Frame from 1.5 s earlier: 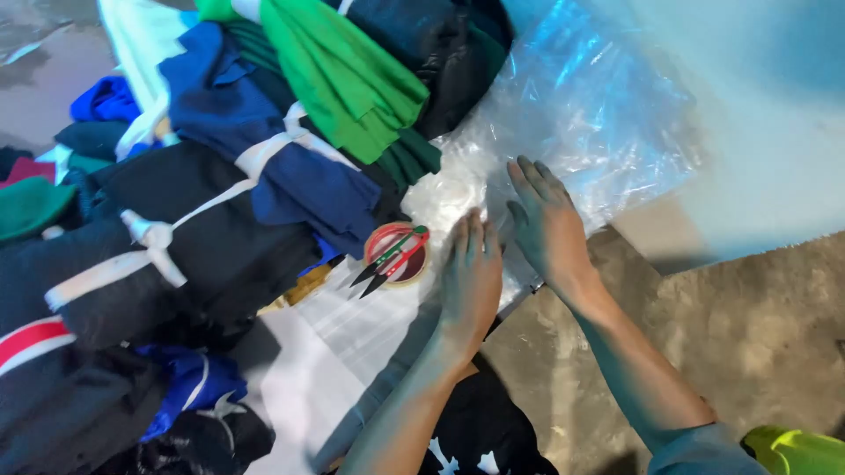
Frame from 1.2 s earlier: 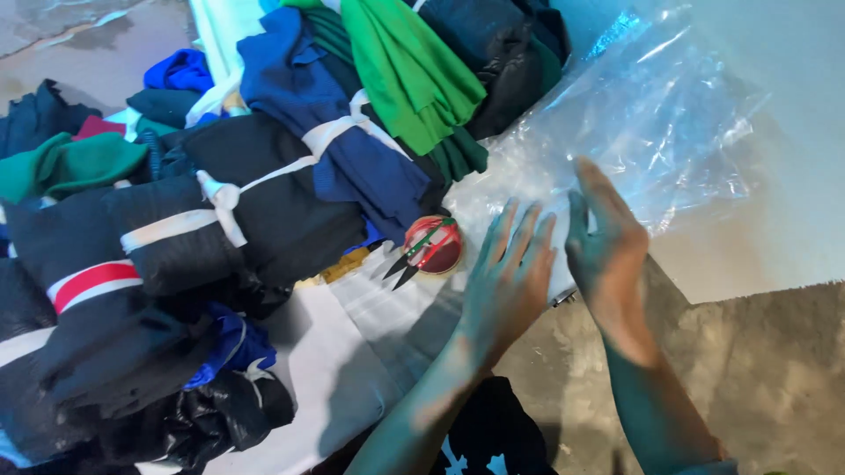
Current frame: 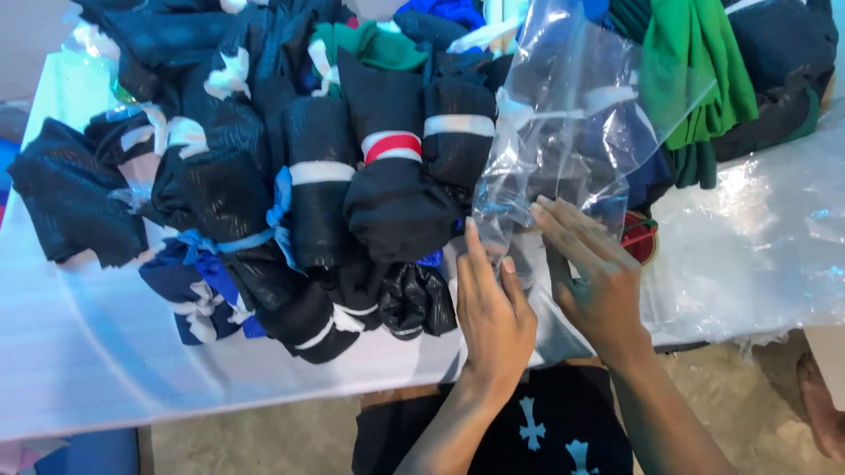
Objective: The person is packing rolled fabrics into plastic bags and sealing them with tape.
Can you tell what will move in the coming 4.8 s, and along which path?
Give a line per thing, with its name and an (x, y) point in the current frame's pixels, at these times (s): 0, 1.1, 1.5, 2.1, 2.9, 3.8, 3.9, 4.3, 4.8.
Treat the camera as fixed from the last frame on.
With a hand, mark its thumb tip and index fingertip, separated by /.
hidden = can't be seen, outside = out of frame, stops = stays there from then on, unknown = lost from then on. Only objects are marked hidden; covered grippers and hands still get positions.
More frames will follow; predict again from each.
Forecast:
clear plastic bag: (561, 165) (556, 187) (563, 188) (558, 189) (560, 198) (555, 234) (558, 238) (569, 235) (556, 265)
left hand: (510, 262)/(474, 222) (503, 256)/(460, 227) (505, 252)/(465, 224) (498, 252)/(464, 226) (499, 257)/(467, 231) (481, 252)/(467, 237) (480, 253)/(465, 237) (510, 265)/(461, 232) (548, 272)/(536, 232)
right hand: (551, 231)/(527, 210) (556, 260)/(526, 248) (566, 267)/(533, 249) (553, 267)/(527, 246) (555, 276)/(535, 255) (616, 206)/(662, 169) (606, 208)/(630, 172) (619, 201)/(616, 207) (618, 241)/(622, 258)

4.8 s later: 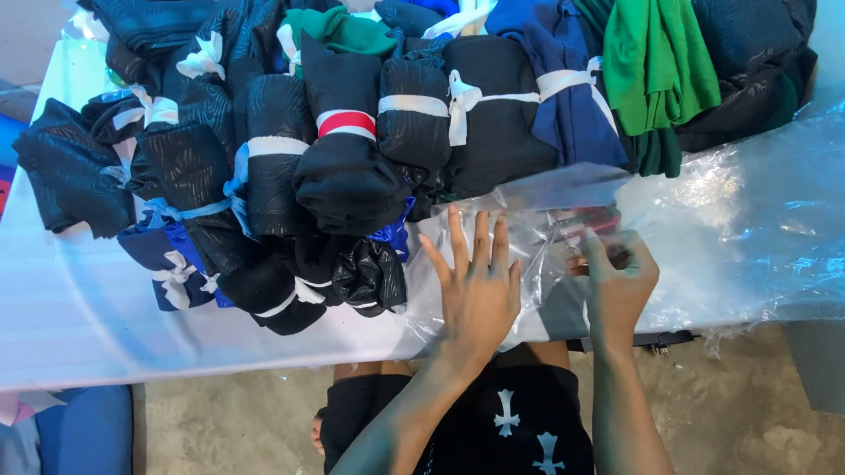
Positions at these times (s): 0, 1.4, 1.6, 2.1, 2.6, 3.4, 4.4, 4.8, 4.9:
clear plastic bag: (526, 253) (493, 270) (498, 270) (499, 275) (498, 271) (496, 268) (503, 268) stops
left hand: (516, 259)/(503, 220) (470, 274)/(496, 255) (470, 275)/(496, 254) (462, 267)/(481, 238) (488, 271)/(474, 238) (470, 250)/(473, 244) (474, 262)/(469, 248) (481, 267)/(468, 231) (480, 267)/(473, 236)
right hand: (586, 231)/(591, 247) (502, 282)/(494, 272) (499, 276)/(493, 257) (502, 286)/(492, 255) (532, 263)/(525, 248) (558, 241)/(574, 257) (594, 264)/(584, 255) (614, 271)/(568, 265) (617, 276)/(562, 256)

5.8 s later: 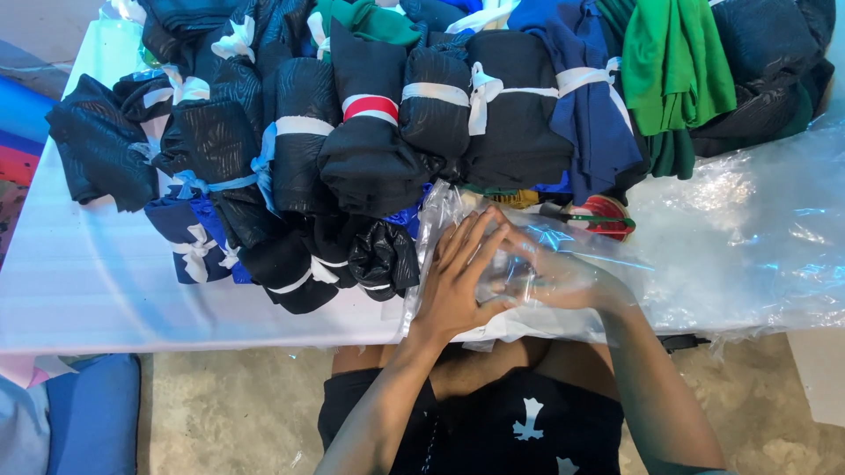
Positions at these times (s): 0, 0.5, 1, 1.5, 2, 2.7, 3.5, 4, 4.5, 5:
clear plastic bag: (522, 267) (513, 262) (504, 256) (498, 252) (500, 264) (512, 260) (512, 260) (484, 269) (481, 266) (473, 260)
black fabric roll with white band: (434, 99) (434, 99) (434, 99) (434, 99) (428, 103) (437, 91) (511, 126) (602, 221) (595, 220) (570, 227)
left hand: (523, 303)/(506, 228) (482, 243)/(483, 223) (460, 242)/(468, 214) (479, 248)/(470, 216) (466, 245)/(458, 218) (445, 200)/(424, 157) (502, 169)/(490, 133) (552, 257)/(528, 227) (527, 239)/(519, 246) (531, 235)/(523, 236)
right hand: (503, 295)/(500, 233) (616, 219)/(592, 209) (494, 186)/(507, 179) (469, 218)/(463, 206) (439, 167)/(428, 78) (435, 151)/(441, 77) (517, 177)/(526, 84) (581, 243)/(625, 185) (559, 235)/(626, 193) (549, 235)/(593, 189)

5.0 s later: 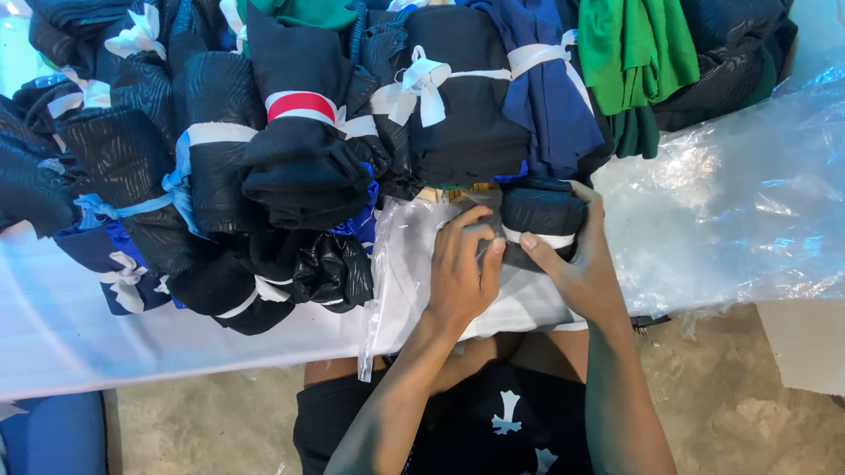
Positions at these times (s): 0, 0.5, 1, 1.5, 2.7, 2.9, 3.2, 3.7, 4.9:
clear plastic bag: (442, 268) (442, 266) (448, 265) (456, 260) (459, 262) (458, 260) (463, 262) (470, 256) (477, 262)
black fabric roll with white band: (541, 227) (524, 233) (498, 233) (473, 240) (443, 236) (432, 234) (423, 232) (427, 234) (419, 234)
left hand: (501, 239)/(493, 239) (480, 220)/(477, 185) (479, 216)/(463, 186) (529, 243)/(539, 220) (482, 230)/(464, 202) (495, 231)/(480, 202) (461, 245)/(463, 193) (498, 236)/(476, 203) (458, 245)/(458, 210)
right hand: (520, 237)/(563, 183) (525, 240)/(540, 191) (498, 258)/(508, 207) (512, 250)/(504, 257) (487, 256)/(479, 242) (491, 270)/(488, 250) (483, 256)/(467, 240) (488, 280)/(473, 232) (478, 256)/(457, 239)

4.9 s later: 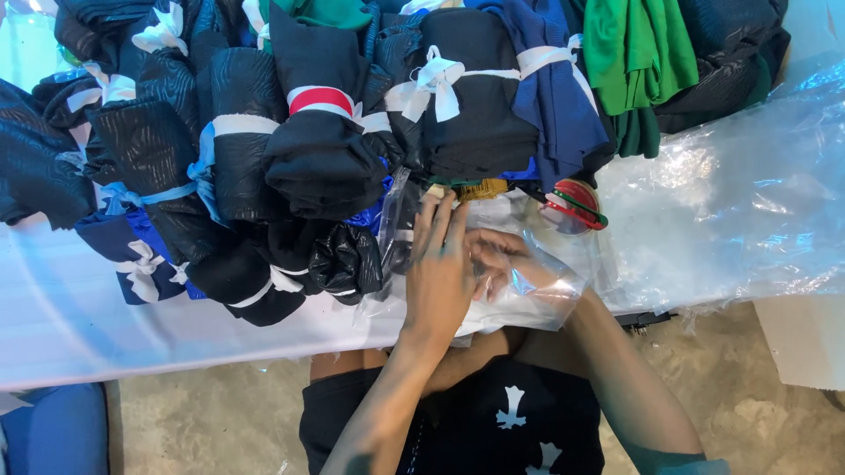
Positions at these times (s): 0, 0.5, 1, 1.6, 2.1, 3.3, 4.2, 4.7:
clear plastic bag: (482, 260) (491, 258) (485, 257) (483, 262) (490, 266) (509, 256) stops
black fabric roll with white band: (425, 232) (431, 233) (427, 227) (421, 220) (418, 220) (421, 221) (419, 225) (444, 238)
left hand: (465, 242)/(465, 208) (510, 244)/(494, 207) (452, 242)/(460, 210) (470, 249)/(454, 206) (459, 243)/(476, 214) (505, 234)/(469, 195) (466, 219)/(450, 193) (448, 216)/(442, 196)
right hand: (482, 254)/(461, 239) (503, 266)/(481, 272) (468, 267)/(470, 250) (463, 269)/(453, 249) (480, 274)/(462, 255) (522, 257)/(535, 251) (482, 260)/(473, 226) (501, 253)/(496, 217)

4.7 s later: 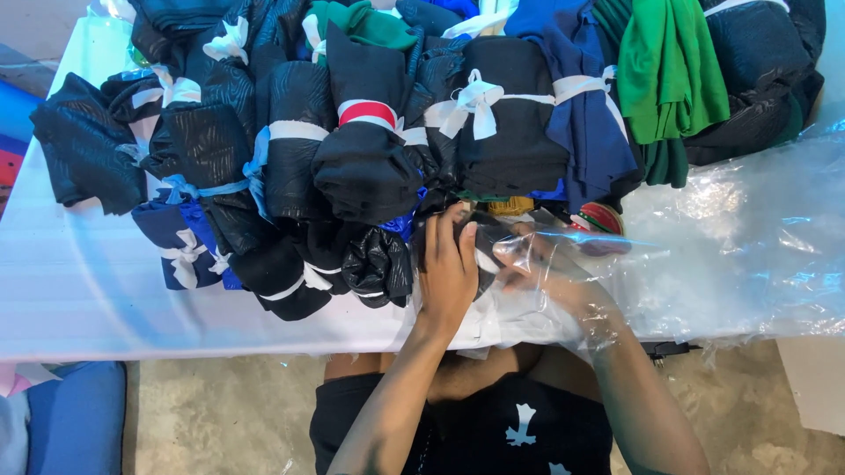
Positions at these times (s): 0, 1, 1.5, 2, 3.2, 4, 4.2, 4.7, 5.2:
clear plastic bag: (526, 273) (518, 275) (508, 278) (512, 289) (499, 277) (499, 277) (499, 277) (508, 260) (497, 261)
black fabric roll with white band: (465, 247) (544, 265) (555, 238) (507, 226) (423, 93) (419, 87) stops
left hand: (472, 225)/(466, 206) (499, 238)/(500, 234) (522, 262)/(509, 234) (497, 266)/(499, 247) (485, 203)/(415, 165) (475, 201)/(417, 154) (480, 216)/(414, 156) (481, 279)/(475, 239) (450, 287)/(441, 261)
right hand: (519, 265)/(515, 230) (537, 297)/(524, 248) (551, 253)/(555, 205) (503, 237)/(539, 179) (427, 117)/(431, 35) (432, 112)/(417, 70) (443, 117)/(429, 75) (468, 247)/(463, 227) (433, 261)/(423, 241)

